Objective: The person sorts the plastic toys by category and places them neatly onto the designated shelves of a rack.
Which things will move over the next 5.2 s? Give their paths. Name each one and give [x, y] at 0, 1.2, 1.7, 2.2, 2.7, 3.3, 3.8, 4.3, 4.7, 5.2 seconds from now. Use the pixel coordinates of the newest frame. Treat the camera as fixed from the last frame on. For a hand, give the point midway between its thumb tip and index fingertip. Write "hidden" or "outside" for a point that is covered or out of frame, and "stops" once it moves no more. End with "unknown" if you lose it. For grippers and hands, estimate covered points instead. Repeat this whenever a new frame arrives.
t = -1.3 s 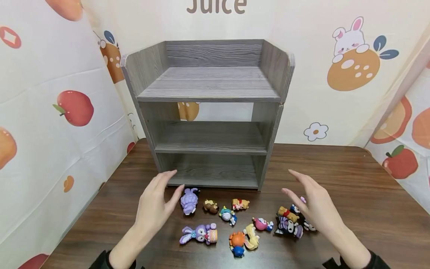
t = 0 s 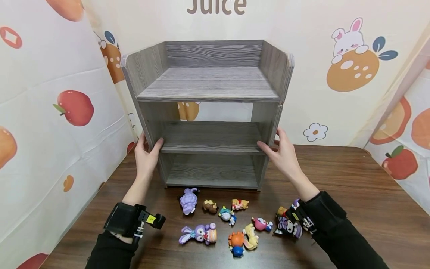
gray wooden three-tier rack: [210, 123] [215, 123] [230, 124] [245, 124] [254, 124] stops
left hand: [153, 134] [162, 140] [175, 140] [190, 139] [199, 138] stops
right hand: [266, 133] [270, 137] [285, 139] [301, 141] [310, 141] [312, 139] [324, 152] [312, 187] [308, 210] [308, 222]

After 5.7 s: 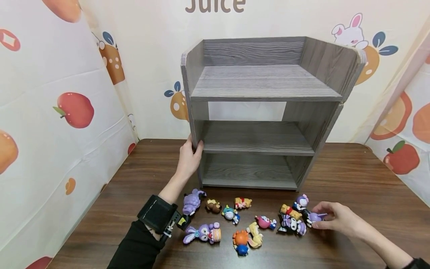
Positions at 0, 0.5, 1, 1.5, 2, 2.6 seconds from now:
purple-hooded Kuromi figure with dark bow: [315, 219] [319, 215] [325, 200] [330, 171] [336, 125] [331, 81]
right hand: [314, 222] [319, 218] [327, 204] [331, 177] [335, 133] [334, 85]

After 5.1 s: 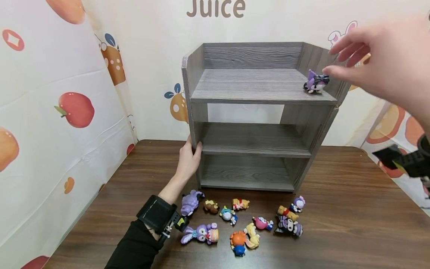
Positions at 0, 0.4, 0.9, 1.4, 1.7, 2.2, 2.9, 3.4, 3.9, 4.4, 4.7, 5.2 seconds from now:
black Kuromi figure with striped purple bow: [289, 226] [289, 226] [289, 226] [289, 226] [286, 224] [285, 224] [284, 222] [287, 217] [297, 225] stops
right hand: [333, 64] [321, 113] [292, 175] [285, 211] [283, 224] [284, 231] [282, 227] [283, 221] [298, 228] [298, 228] [295, 228] [299, 232]

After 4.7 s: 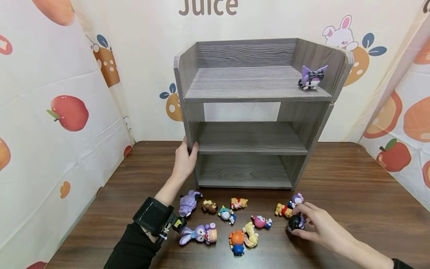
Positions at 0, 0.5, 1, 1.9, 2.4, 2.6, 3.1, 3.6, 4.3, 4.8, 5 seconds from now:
black Kuromi figure with striped purple bow: [296, 223] [296, 225] [296, 225] [289, 194] [288, 146] [286, 121] [282, 76] [280, 70] [276, 72] stops
right hand: [293, 226] [297, 230] [293, 231] [285, 195] [284, 146] [283, 121] [278, 76] [278, 65] [274, 65] [274, 66] [275, 60]

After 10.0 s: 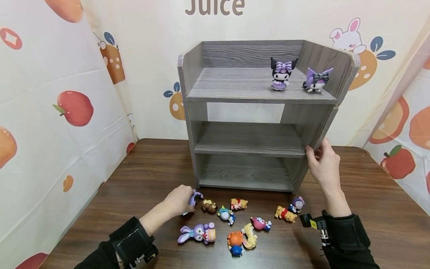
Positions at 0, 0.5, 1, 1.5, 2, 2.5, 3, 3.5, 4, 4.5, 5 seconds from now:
lavender Kuromi figure in bunny costume: [192, 201] [190, 207] [191, 207] [190, 206] [184, 196] [177, 196] [175, 198] [174, 198] [174, 199] [178, 190] [192, 178]
left hand: [191, 208] [187, 208] [188, 213] [185, 209] [185, 196] [176, 196] [174, 201] [177, 202] [175, 202] [179, 195] [193, 185]

